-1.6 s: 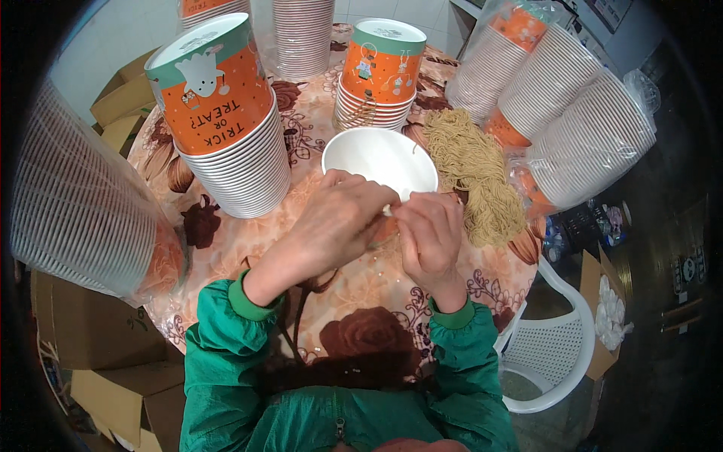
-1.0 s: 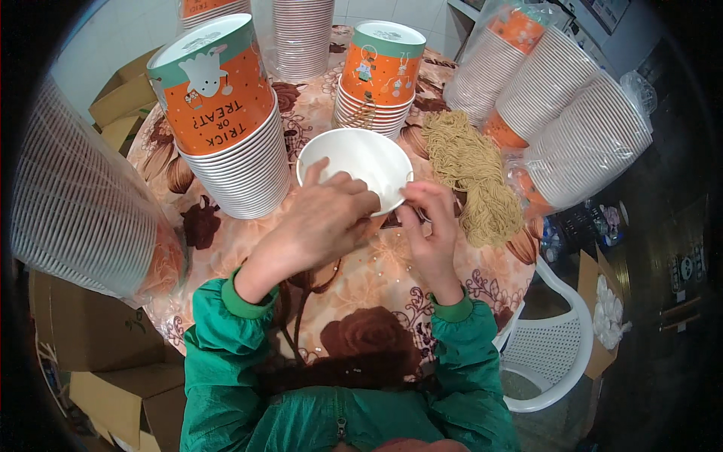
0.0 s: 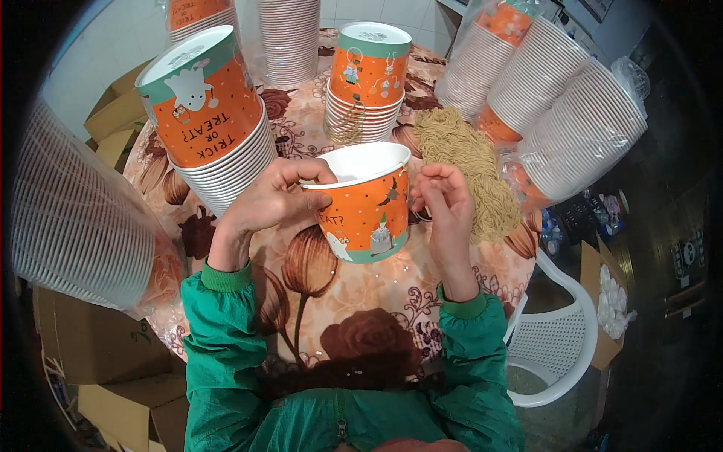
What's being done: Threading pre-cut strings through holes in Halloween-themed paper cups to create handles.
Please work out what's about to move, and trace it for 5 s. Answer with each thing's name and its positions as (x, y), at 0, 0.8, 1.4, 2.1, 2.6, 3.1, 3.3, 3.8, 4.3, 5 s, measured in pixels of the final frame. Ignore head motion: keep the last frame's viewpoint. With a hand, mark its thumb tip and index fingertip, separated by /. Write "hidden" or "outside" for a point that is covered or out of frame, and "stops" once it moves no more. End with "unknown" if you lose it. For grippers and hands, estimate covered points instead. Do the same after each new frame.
orange Halloween paper cup with string handle: (361, 203) (351, 209) (348, 215) (349, 217) (349, 218) (350, 216) (346, 205) (341, 169) (356, 158) (350, 147)
tan string: hidden (385, 181) (369, 183) (369, 191) (369, 193) (372, 184) (380, 178) (333, 119) (337, 127) (332, 149)
left hand: (328, 204)/(335, 196) (365, 197)/(374, 168) (357, 184)/(356, 176) (355, 189)/(353, 181) (354, 192)/(356, 184) (348, 193)/(351, 180) (343, 174)/(345, 176) (312, 142)/(320, 139) (326, 160)/(334, 147) (318, 144)/(333, 135)
right hand: (422, 180)/(420, 172) (389, 188)/(395, 184) (378, 185)/(380, 178) (372, 193)/(380, 194) (374, 196)/(381, 198) (383, 185)/(385, 184) (399, 171)/(402, 158) (408, 163)/(412, 162) (398, 176)/(407, 175) (391, 189)/(401, 188)

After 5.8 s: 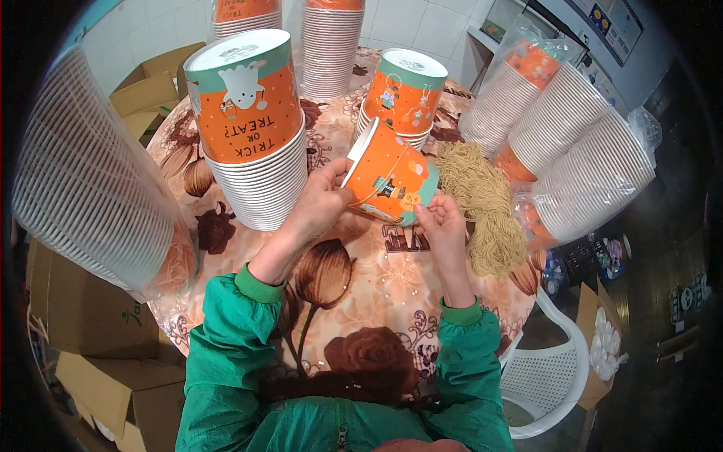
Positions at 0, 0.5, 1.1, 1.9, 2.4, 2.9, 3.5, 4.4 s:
orange Halloween paper cup with string handle: (390, 174) (381, 169) (389, 174) (391, 158) (377, 156) (370, 146) (384, 152) (400, 133)
tan string: (385, 181) (370, 173) (377, 175) (365, 191) hidden hidden hidden (399, 215)
left hand: (358, 193)/(372, 171) (360, 180)/(364, 157) (363, 194)/(373, 172) (351, 188)/(361, 180) (336, 173)/(357, 163) (335, 177)/(355, 163) (344, 178)/(358, 173) (348, 173)/(385, 183)
right hand: (417, 205)/(424, 203) (400, 215)/(409, 216) (420, 202)/(426, 194) (433, 171)/(423, 162) (426, 162)/(415, 150) (429, 175)/(419, 180) (440, 179)/(432, 179) (446, 177)/(439, 176)

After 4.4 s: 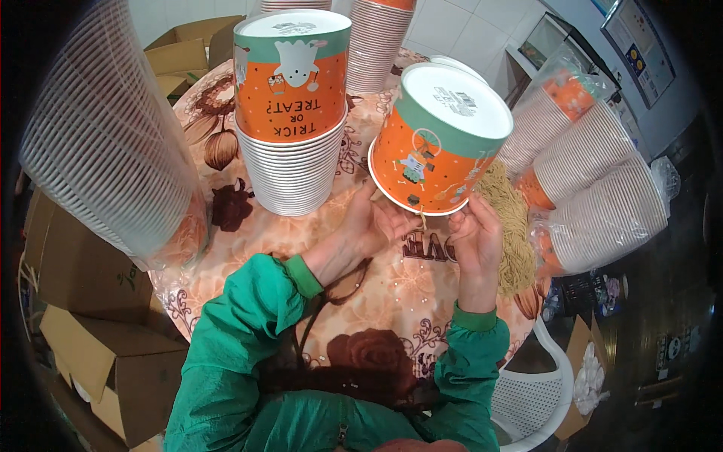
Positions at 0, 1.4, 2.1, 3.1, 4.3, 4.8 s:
orange Halloween paper cup with string handle: (437, 140) (445, 158) (446, 100) (469, 59) (451, 85) (450, 91)
tan string: (423, 221) (407, 207) hidden hidden hidden hidden
left hand: (378, 170)/(413, 187) (388, 150)/(394, 135) (428, 154)/(387, 74) (459, 60)/(433, 33) (438, 84)/(419, 66) (434, 95)/(414, 75)
right hand: (476, 192)/(469, 190) (483, 197)/(478, 193) (481, 143)/(493, 117) (490, 98)/(494, 91) (462, 125)/(475, 117) (456, 130)/(475, 122)

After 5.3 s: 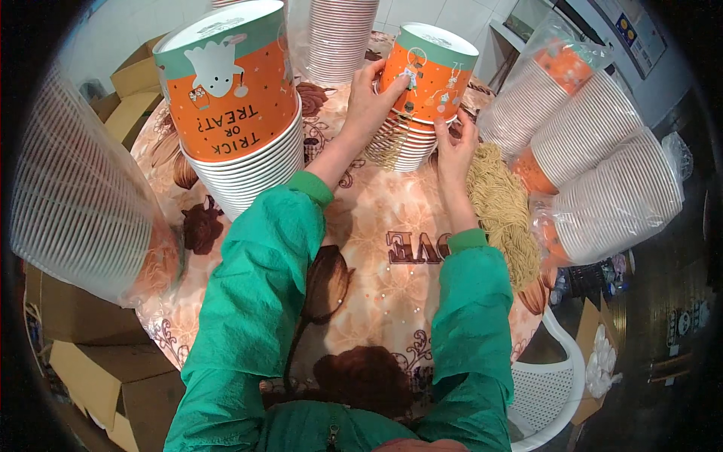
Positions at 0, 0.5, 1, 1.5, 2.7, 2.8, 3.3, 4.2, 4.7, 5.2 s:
left hand: (409, 78)/(389, 61) (406, 79)/(388, 63) (407, 83)/(389, 69) (408, 86)/(388, 69) (395, 84)/(381, 76) (378, 78)/(376, 79) (355, 76)/(347, 78) (336, 196)/(344, 163) (191, 79)/(157, 58) (172, 76)/(198, 75)
right hand: (437, 118)/(456, 108) (435, 120)/(457, 109) (435, 121)/(458, 113) (435, 122)/(457, 111) (438, 122)/(455, 113) (435, 121)/(453, 111) (438, 123)/(458, 113) (372, 181)/(383, 161) (291, 165)/(310, 120) (276, 120)/(306, 82)

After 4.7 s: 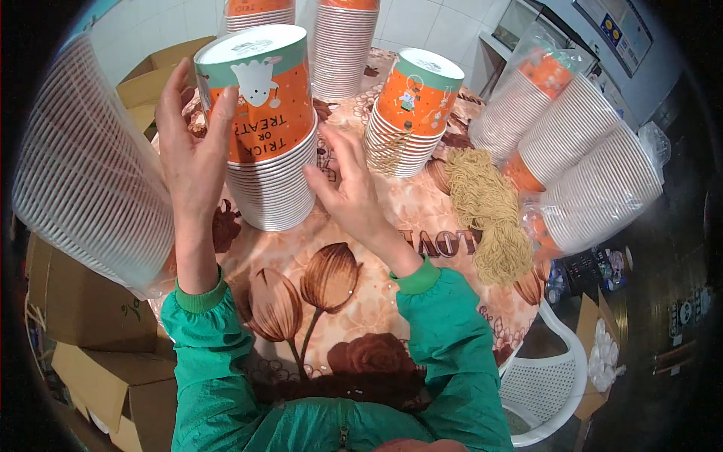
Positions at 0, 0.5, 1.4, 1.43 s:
orange trick-or-treat paper cup: (256, 95) (256, 96) (258, 81) (259, 78)
left hand: (226, 89)/(189, 67) (206, 85)/(223, 87) (227, 88)/(209, 66) (227, 88)/(207, 64)
right hand: (307, 169)/(322, 130) (295, 129)/(316, 97) (290, 120)/(313, 78) (291, 116)/(313, 77)

